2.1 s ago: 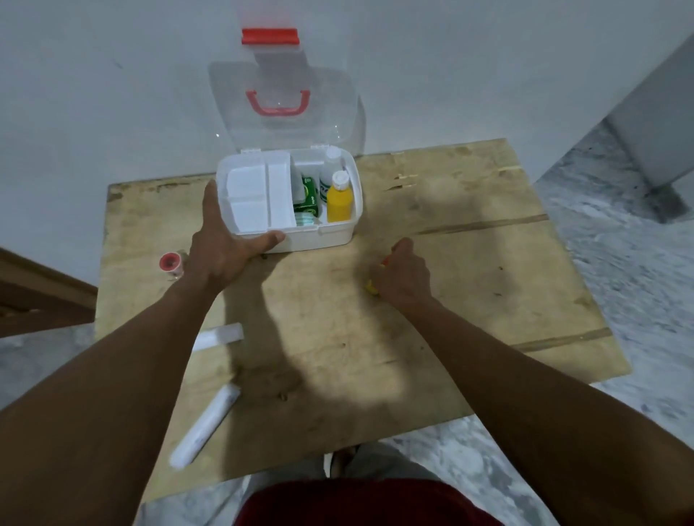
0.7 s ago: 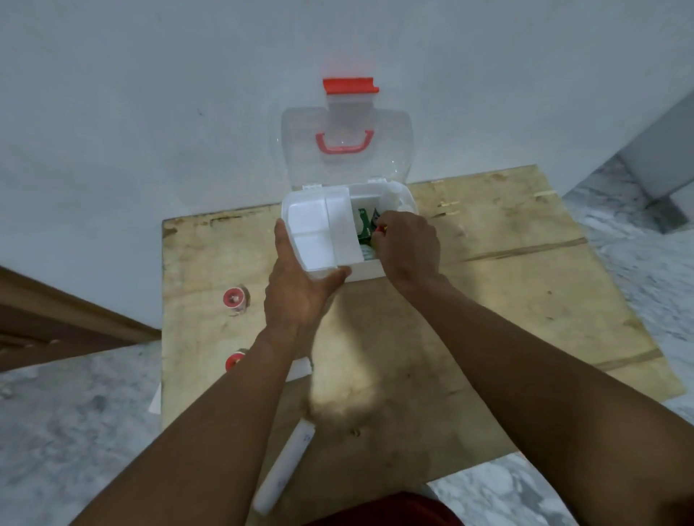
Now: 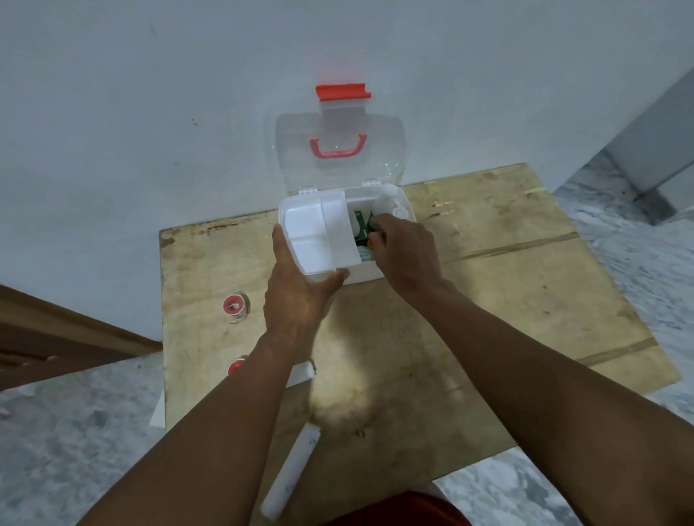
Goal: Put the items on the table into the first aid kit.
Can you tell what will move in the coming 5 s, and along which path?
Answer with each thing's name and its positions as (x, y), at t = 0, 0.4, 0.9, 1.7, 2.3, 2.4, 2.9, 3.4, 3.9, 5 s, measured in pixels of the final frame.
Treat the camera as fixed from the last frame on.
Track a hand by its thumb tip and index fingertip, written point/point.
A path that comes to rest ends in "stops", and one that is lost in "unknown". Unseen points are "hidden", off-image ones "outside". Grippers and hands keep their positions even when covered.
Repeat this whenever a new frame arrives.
clear first aid box with red handle: (343, 231) (349, 231) (353, 229) (354, 231) (356, 233) (359, 234) (363, 234) (362, 233) stops
white gauze roll: (291, 471) (291, 471) (291, 471) (291, 471) (291, 471) (291, 471) (304, 448) (317, 402) (322, 378) (338, 201)
white gauze roll: (299, 374) (299, 374) (299, 374) (299, 374) (299, 374) (299, 374) (299, 374) (299, 374) (325, 370) (382, 220)
left hand: (348, 271)/(281, 222) (350, 270)/(291, 221) (352, 270)/(298, 223) (352, 271)/(296, 222) (373, 308)/(296, 270) (364, 342)/(300, 305) (317, 466)/(288, 453) (313, 406)/(304, 384) (318, 385)/(297, 359) (360, 192)/(368, 187)
right hand: (377, 230)/(375, 229) (408, 247)/(425, 216) (389, 266)/(399, 179) (382, 266)/(383, 192) (385, 264)/(390, 189) (387, 265)/(391, 189) (391, 264)/(395, 187) (390, 265)/(391, 187) (385, 264)/(385, 190) (385, 266)/(380, 190)

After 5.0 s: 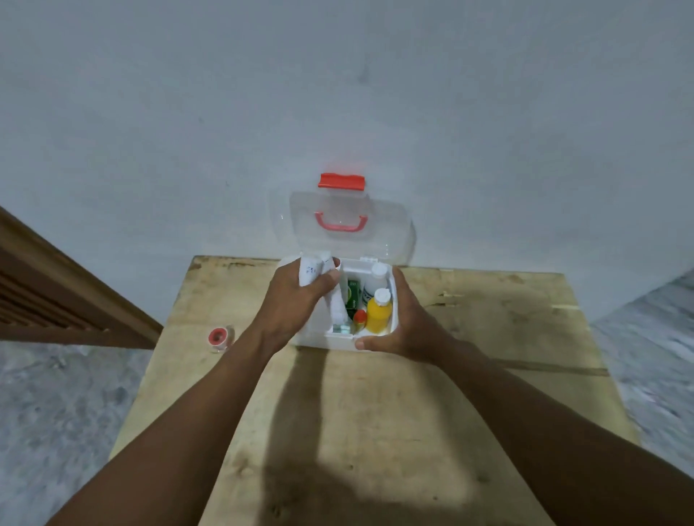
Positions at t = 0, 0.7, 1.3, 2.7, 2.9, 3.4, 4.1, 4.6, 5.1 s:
clear first aid box with red handle: (340, 302) (334, 295) (335, 290) (333, 292) (332, 292) (341, 302) (335, 316) (338, 305) (338, 304)
white gauze roll: (310, 273) (352, 287) (363, 294) (371, 321) stops
white gauze roll: (336, 302) (379, 306) (391, 320) stops
white gauze roll: (121, 487) (121, 487) (121, 487) (121, 487) (121, 487) (121, 487) (142, 468) (152, 452) (285, 317)
left hand: (334, 270)/(340, 268) (372, 300)/(364, 288) (379, 314)/(374, 317) (358, 322)/(369, 313) (357, 314)/(364, 303) (277, 392)/(261, 365) outside/(125, 467) (135, 510)/(144, 442) (293, 345)/(282, 295)
right hand: (353, 343)/(376, 269) (353, 340)/(388, 263) (357, 342)/(391, 263) (353, 343)/(389, 263) (354, 344)/(389, 264) (359, 342)/(389, 265) (355, 361)/(374, 282) (357, 347)/(376, 274) (356, 350)/(377, 271)

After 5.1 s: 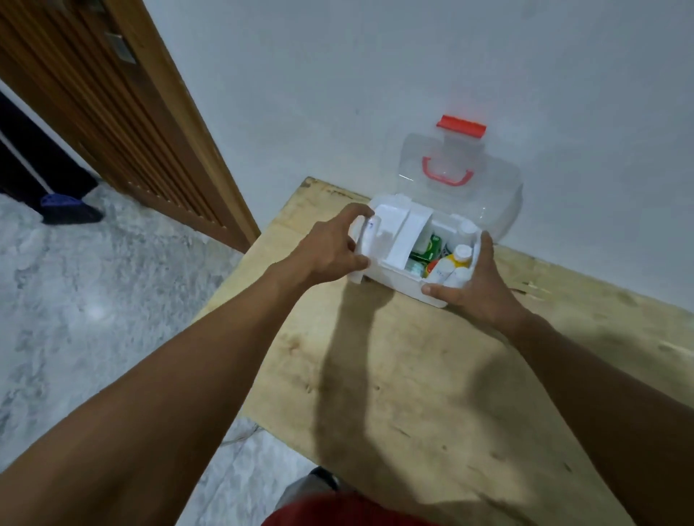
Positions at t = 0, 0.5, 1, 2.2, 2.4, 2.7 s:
white gauze roll: (367, 243) (399, 230) (407, 238) stops
left hand: (367, 261)/(372, 216) (401, 245)/(408, 208) (410, 249)/(414, 218) (316, 246)/(308, 228) (293, 274)/(286, 238) (305, 285)/(279, 241)
right hand: (420, 290)/(466, 232) (424, 290)/(478, 226) (422, 288)/(469, 227) (421, 290)/(473, 227) (410, 281)/(470, 225) (404, 282)/(469, 224)

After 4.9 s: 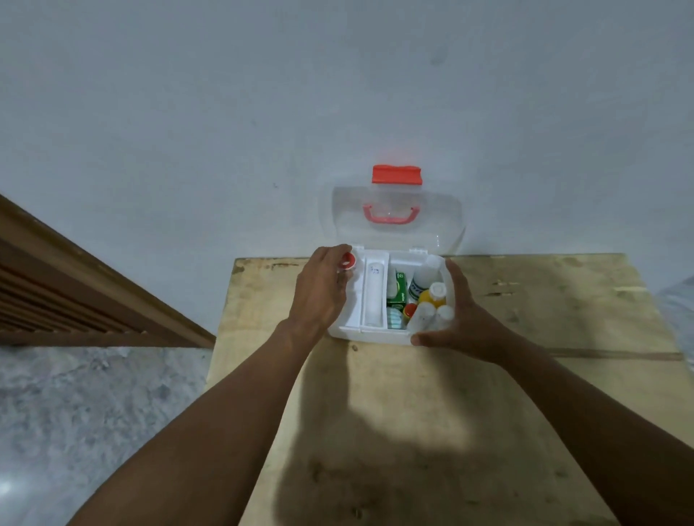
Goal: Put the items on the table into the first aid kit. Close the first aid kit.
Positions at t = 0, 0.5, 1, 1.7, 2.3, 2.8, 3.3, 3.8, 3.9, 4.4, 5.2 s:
left hand: (341, 269)/(347, 245) (345, 272)/(353, 253) (350, 276)/(333, 244) (382, 296)/(335, 243) (385, 329)/(339, 270) (379, 323)/(337, 269) (377, 323)/(339, 271) (376, 327)/(336, 272) (374, 328)/(335, 273) (372, 329)/(328, 278) (369, 324)/(343, 271)
right hand: (413, 342)/(438, 260) (410, 340)/(438, 255) (413, 338)/(437, 259) (412, 337)/(439, 257) (418, 332)/(438, 250) (435, 258)/(471, 202) (389, 202)/(398, 167) (392, 271)/(400, 223) (395, 278)/(400, 224) (400, 325)/(403, 310) (395, 331)/(403, 321)

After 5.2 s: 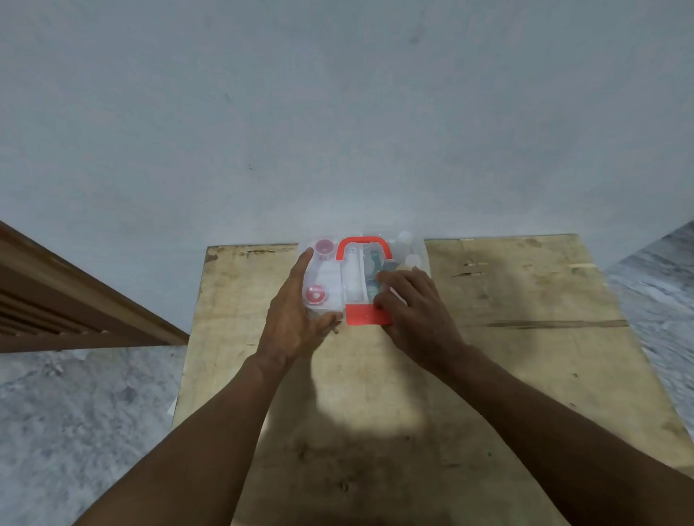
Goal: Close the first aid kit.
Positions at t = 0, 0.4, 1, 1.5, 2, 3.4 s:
clear first aid box with red handle: (363, 275) (366, 277) (366, 277) (365, 278) (364, 281) (365, 258)
left hand: (350, 305)/(324, 252) (364, 319)/(324, 250) (368, 316)/(311, 257) (359, 310)/(305, 264) (354, 309)/(302, 268) (357, 287)/(312, 246)
right hand: (376, 311)/(383, 301) (372, 332)/(381, 298) (382, 314)/(407, 263) (375, 311)/(416, 263) (375, 305)/(417, 266) (376, 290)/(411, 245)

